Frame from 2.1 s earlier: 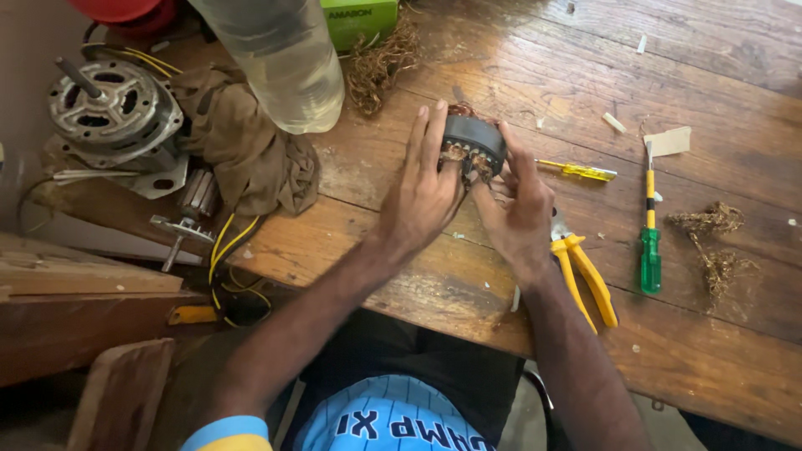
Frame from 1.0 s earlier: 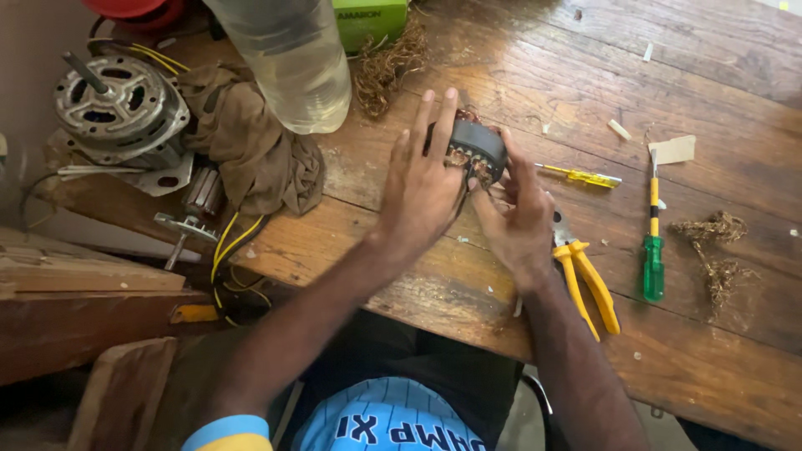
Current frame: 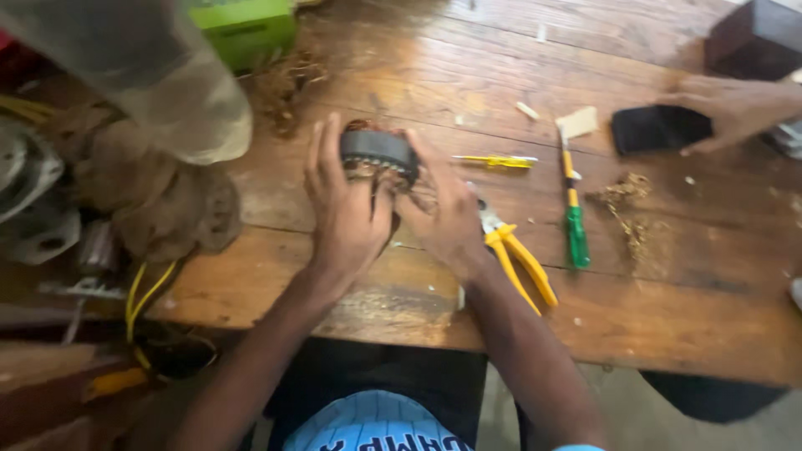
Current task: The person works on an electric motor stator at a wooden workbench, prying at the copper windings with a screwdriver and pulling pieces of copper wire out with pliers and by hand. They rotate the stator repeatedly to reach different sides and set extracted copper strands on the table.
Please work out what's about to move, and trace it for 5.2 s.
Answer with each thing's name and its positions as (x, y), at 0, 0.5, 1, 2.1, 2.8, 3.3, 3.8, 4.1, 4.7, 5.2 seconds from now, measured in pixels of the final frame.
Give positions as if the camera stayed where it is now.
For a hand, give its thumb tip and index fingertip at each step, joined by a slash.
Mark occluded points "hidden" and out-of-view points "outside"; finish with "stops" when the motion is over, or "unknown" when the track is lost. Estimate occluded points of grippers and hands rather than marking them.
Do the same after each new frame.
green-handled screwdriver with yellow shaft: (573, 200) (573, 200) (573, 200) (573, 200) (573, 200) (573, 200) (573, 200) (573, 200) (570, 190) (545, 236)
left hand: (388, 181)/(378, 155) (372, 224)/(363, 211) (382, 200)/(371, 170) (378, 188)/(368, 165) (379, 181)/(365, 174) (378, 193)/(366, 179) (378, 197)/(374, 184) (377, 214)/(372, 187) (377, 206)/(366, 193) (385, 212)/(376, 179)
right hand: (394, 191)/(415, 130) (398, 193)/(416, 129) (393, 191)/(412, 129) (392, 194)/(409, 132) (391, 194)/(408, 132) (391, 195)/(409, 132) (396, 190)/(414, 130) (386, 191)/(399, 125) (558, 212)/(577, 185) (570, 281)/(568, 246)

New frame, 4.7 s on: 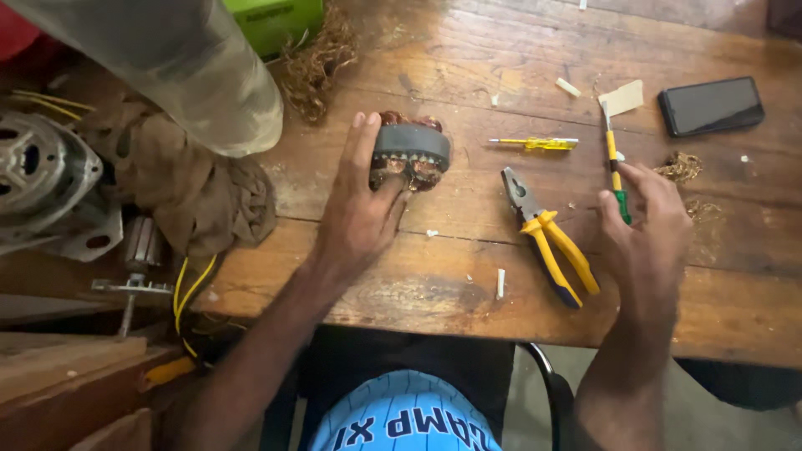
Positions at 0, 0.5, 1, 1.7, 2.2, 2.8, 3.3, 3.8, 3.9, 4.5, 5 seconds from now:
motor stator with copper windings: (409, 150) (405, 151) (417, 146) (415, 150) (416, 148) (418, 150) (418, 149) (419, 146) (420, 147) (415, 138) (404, 133)
green-handled screwdriver with yellow shaft: (615, 173) (589, 222) (497, 250) (488, 217) (488, 213) (488, 204) (491, 205) (489, 205) (488, 210) (500, 200) (485, 208)
left hand: (412, 195)/(400, 182) (422, 202)/(416, 169) (439, 187)/(432, 115) (439, 198)/(443, 124) (438, 198)/(435, 122) (434, 184)/(436, 123) (435, 193)/(435, 125) (433, 188)/(434, 118) (432, 191)/(432, 122) (429, 173)/(414, 104) (423, 171)/(387, 89)
right hand: (601, 197)/(624, 167) (617, 270)/(615, 234) (510, 291)/(511, 248) (501, 249)/(495, 222) (510, 250)/(498, 216) (510, 239)/(509, 229) (523, 239)/(518, 224) (510, 238)/(496, 208) (529, 256)/(520, 234) (516, 220)/(504, 206) (501, 233)/(497, 211)

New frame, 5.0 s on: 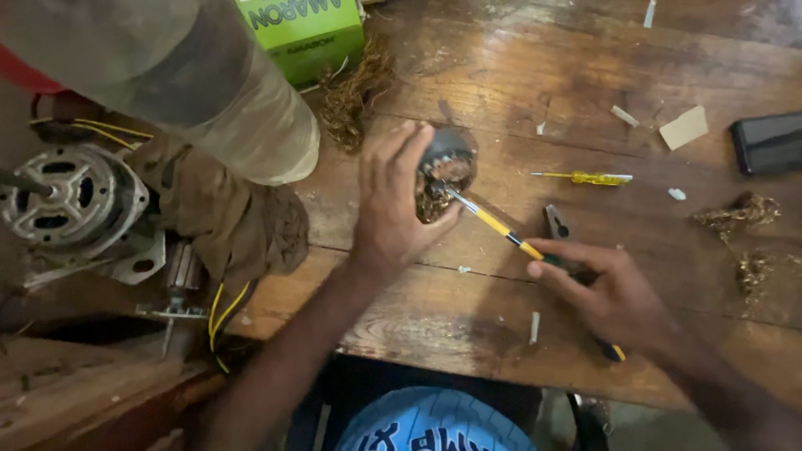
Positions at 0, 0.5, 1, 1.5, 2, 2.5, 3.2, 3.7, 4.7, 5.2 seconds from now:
motor stator with copper windings: (441, 170) (428, 164) (454, 174) (455, 176) (451, 174) (455, 175) (459, 185) (445, 163) (437, 162) (437, 163)
green-handled screwdriver with yellow shaft: (523, 246) (512, 240) (506, 255) (508, 240) (474, 229) (500, 232) (474, 224) (487, 214) (501, 222) (500, 222)
left hand: (459, 207)/(426, 130) (448, 201)/(406, 123) (462, 213)/(463, 152) (461, 215)/(459, 144) (459, 219)/(451, 141) (462, 216)/(456, 144) (461, 226)/(465, 144) (469, 155)/(465, 133) (454, 140)/(455, 128) (459, 136)/(459, 122)
right hand: (538, 273)/(536, 247) (522, 264)/(507, 245) (514, 289)/(502, 270) (512, 274)/(499, 241) (476, 250)/(472, 244) (510, 254)/(491, 228) (477, 256)/(471, 205) (493, 237)/(499, 235) (511, 238)/(517, 243) (505, 245)/(507, 237)

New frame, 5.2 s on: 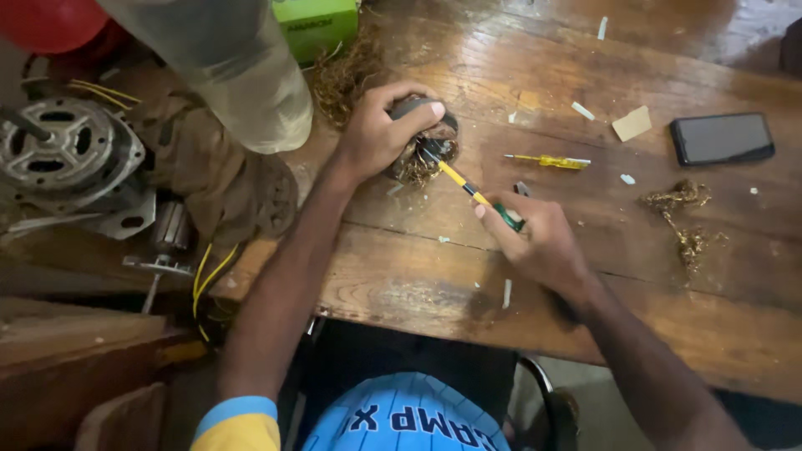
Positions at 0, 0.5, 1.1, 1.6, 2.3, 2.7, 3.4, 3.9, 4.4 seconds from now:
motor stator with copper windings: (421, 135) (438, 149) (422, 157) (414, 162) (418, 159) (413, 163) (418, 159) stops
green-handled screwdriver with yellow shaft: (476, 195) (458, 191) (454, 220) (582, 238) (593, 218) stops
left hand: (441, 109)/(442, 101) (460, 138)/(452, 113) (431, 154)/(412, 125) (414, 161)/(425, 124) (427, 162)/(432, 141) (420, 172)/(427, 136) (426, 180)/(429, 131) (419, 198)/(425, 148) (426, 193)/(431, 142)
right hand: (481, 214)/(482, 211) (469, 205)/(442, 198) (453, 252)/(440, 237) (592, 263)/(610, 243) (613, 243)/(624, 232) (414, 229)/(439, 164) (397, 217)/(420, 147) (395, 223)/(412, 158) (392, 218)/(415, 153)

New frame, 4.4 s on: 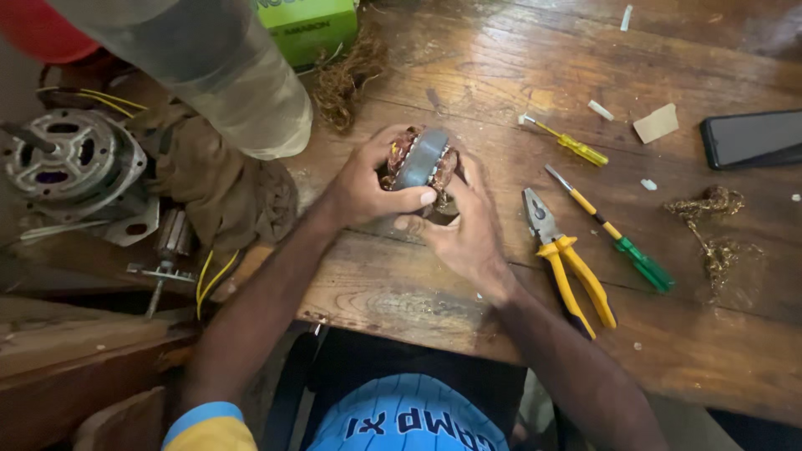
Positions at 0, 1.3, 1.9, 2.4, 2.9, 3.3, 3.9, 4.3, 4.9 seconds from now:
motor stator with copper windings: (420, 165) (448, 157) (458, 161) (452, 162) (438, 157) (443, 154) stops
green-handled screwdriver with yellow shaft: (609, 229) (609, 229) (609, 229) (609, 229) (607, 225) (592, 250) (500, 227) (494, 218) (518, 209)
left hand: (426, 201)/(433, 147) (463, 158)/(445, 134) (476, 157)/(460, 135) (475, 161)/(462, 120) (445, 142)/(441, 138) (454, 142)/(444, 147) (459, 147)/(445, 133) (467, 149)/(458, 141) (459, 144)/(455, 144)
right hand: (390, 227)/(414, 160) (448, 209)/(448, 188) (446, 202)/(445, 184) (496, 231)/(501, 220) (595, 234)/(616, 214) (598, 273)/(605, 246) (504, 268)/(512, 224) (497, 253)/(496, 216) (521, 232)/(515, 200)

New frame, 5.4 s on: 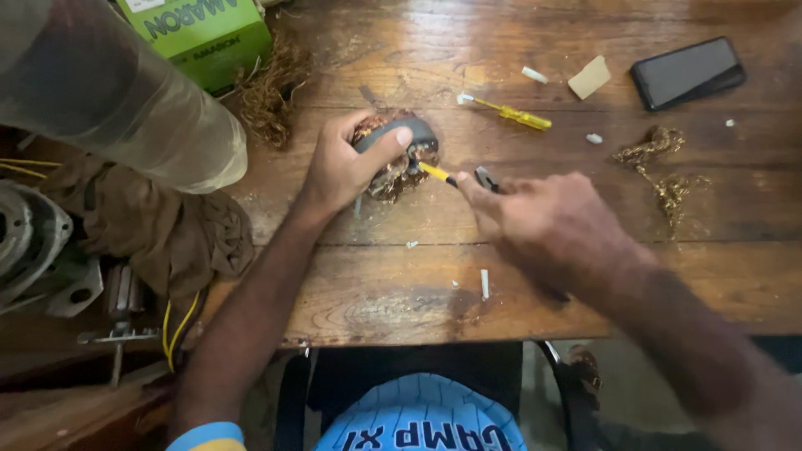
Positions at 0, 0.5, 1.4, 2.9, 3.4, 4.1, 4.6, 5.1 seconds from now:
motor stator with copper windings: (396, 150) (395, 150) (391, 155) (388, 148) (380, 166) (363, 169) (369, 169) (374, 168)
green-handled screwdriver with yellow shaft: (461, 185) (467, 178) (452, 233) (415, 226) (415, 234) (417, 231) (421, 227) (437, 224)
left hand: (403, 137)/(400, 138) (404, 139)/(402, 137) (396, 138)/(393, 144) (364, 116)/(374, 123) (385, 154)/(404, 114) (382, 131)/(404, 122) (386, 130)/(393, 120) (396, 138)/(402, 128)
right hand: (491, 207)/(462, 165) (481, 207)/(466, 175) (461, 252)/(453, 216) (423, 246)/(410, 229) (424, 253)/(403, 240) (422, 251)/(400, 239) (428, 249)/(412, 236) (435, 253)/(435, 226)

